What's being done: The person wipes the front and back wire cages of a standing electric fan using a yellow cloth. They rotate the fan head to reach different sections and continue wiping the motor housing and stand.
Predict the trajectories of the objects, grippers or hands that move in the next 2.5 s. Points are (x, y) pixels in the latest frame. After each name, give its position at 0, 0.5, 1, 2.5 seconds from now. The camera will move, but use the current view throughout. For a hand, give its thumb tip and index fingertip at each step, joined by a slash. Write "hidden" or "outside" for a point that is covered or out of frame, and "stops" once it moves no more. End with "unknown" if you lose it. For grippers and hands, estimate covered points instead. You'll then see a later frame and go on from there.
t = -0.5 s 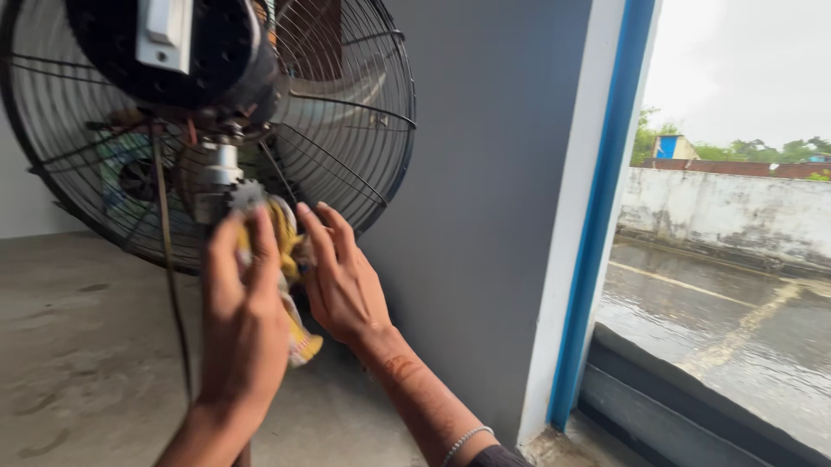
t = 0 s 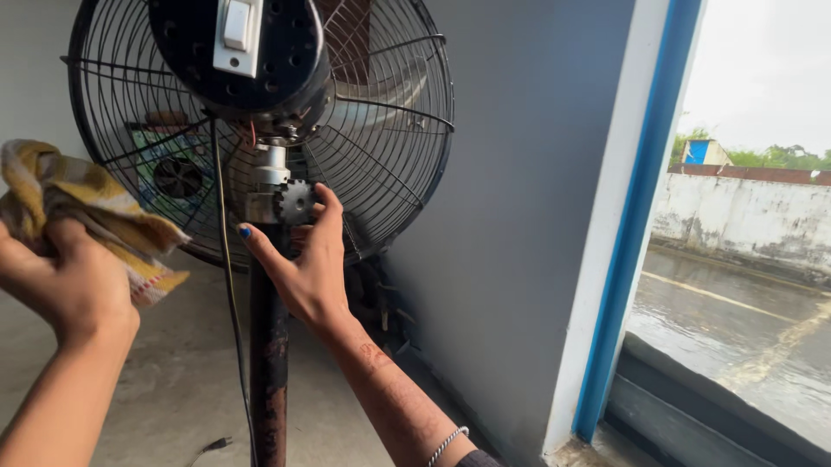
yellow striped cloth: (88, 211) (244, 187) (245, 204) (242, 219)
left hand: (75, 227)/(29, 168) (240, 201)/(229, 171) (237, 204)/(235, 193) (247, 242)/(245, 217)
right hand: (246, 233)/(324, 185) (254, 234)/(322, 188) (254, 242)/(298, 203) (247, 247)/(289, 231)

